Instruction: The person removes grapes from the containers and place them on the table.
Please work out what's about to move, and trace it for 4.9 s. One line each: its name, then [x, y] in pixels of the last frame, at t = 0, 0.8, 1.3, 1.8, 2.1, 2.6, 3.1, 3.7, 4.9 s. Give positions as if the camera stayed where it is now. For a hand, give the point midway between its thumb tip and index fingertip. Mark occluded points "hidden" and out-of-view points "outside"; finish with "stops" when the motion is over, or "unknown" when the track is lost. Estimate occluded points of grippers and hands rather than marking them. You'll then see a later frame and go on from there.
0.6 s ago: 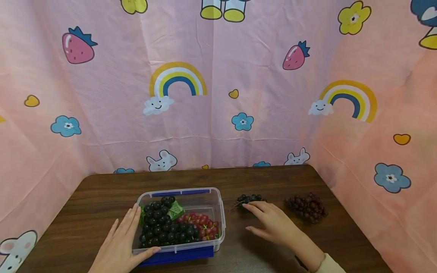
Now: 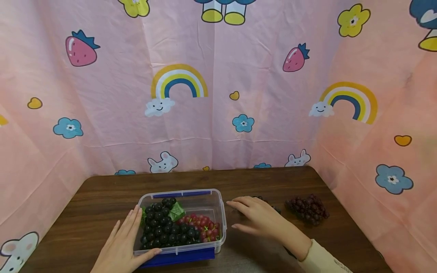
right hand: [223, 214] [202, 214] [190, 215] [177, 219] [170, 220] [162, 216] [155, 220] [151, 223] [147, 227]

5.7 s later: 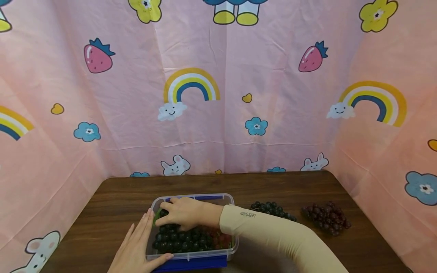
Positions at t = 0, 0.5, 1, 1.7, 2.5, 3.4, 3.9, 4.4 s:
large bunch of black grapes: [176, 234] [176, 229] [175, 226] [175, 217] [175, 209] [177, 204] [183, 204] [190, 206]
right hand: [160, 227] [161, 222] [162, 216] [164, 203] [162, 194] [166, 187] [174, 188] [182, 189]

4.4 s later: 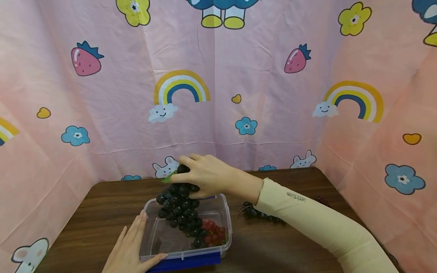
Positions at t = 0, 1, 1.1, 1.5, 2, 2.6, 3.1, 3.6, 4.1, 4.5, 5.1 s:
large bunch of black grapes: [182, 204] [204, 202] [207, 202] [218, 205] [231, 216] [243, 224] [258, 228] [278, 229] [297, 231] [311, 234] [330, 239]
right hand: [174, 188] [198, 186] [201, 186] [213, 188] [226, 198] [239, 207] [256, 212] [274, 215] [297, 217] [311, 221] [333, 229]

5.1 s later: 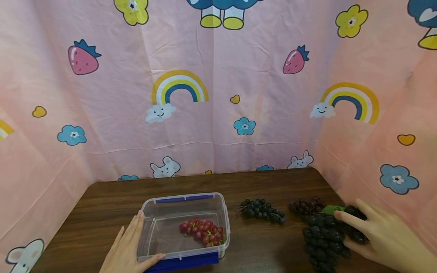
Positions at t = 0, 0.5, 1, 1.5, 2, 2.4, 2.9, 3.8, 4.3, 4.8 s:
large bunch of black grapes: [328, 238] [331, 241] [333, 243] [336, 243] [339, 245] [339, 245] [340, 246] stops
right hand: [330, 228] [333, 233] [332, 236] [341, 235] [347, 238] [347, 239] [348, 242] [347, 243] [347, 249] [351, 267]

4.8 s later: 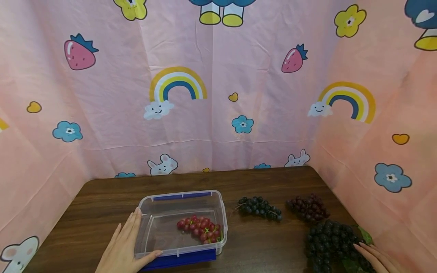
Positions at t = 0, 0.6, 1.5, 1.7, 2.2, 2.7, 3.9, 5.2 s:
right hand: [345, 263] [324, 268] [286, 261] [277, 259] [253, 250] [225, 235] [187, 221] [187, 230]

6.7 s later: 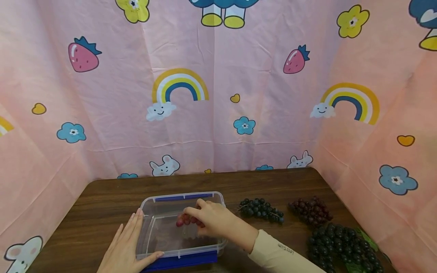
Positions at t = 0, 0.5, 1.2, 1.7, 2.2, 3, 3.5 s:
small bunch of red grapes: [198, 221] [200, 216] [209, 216] [224, 211] [242, 212] [260, 225] [258, 236]
right hand: [184, 221] [187, 216] [196, 216] [213, 211] [230, 212] [248, 225] [247, 236]

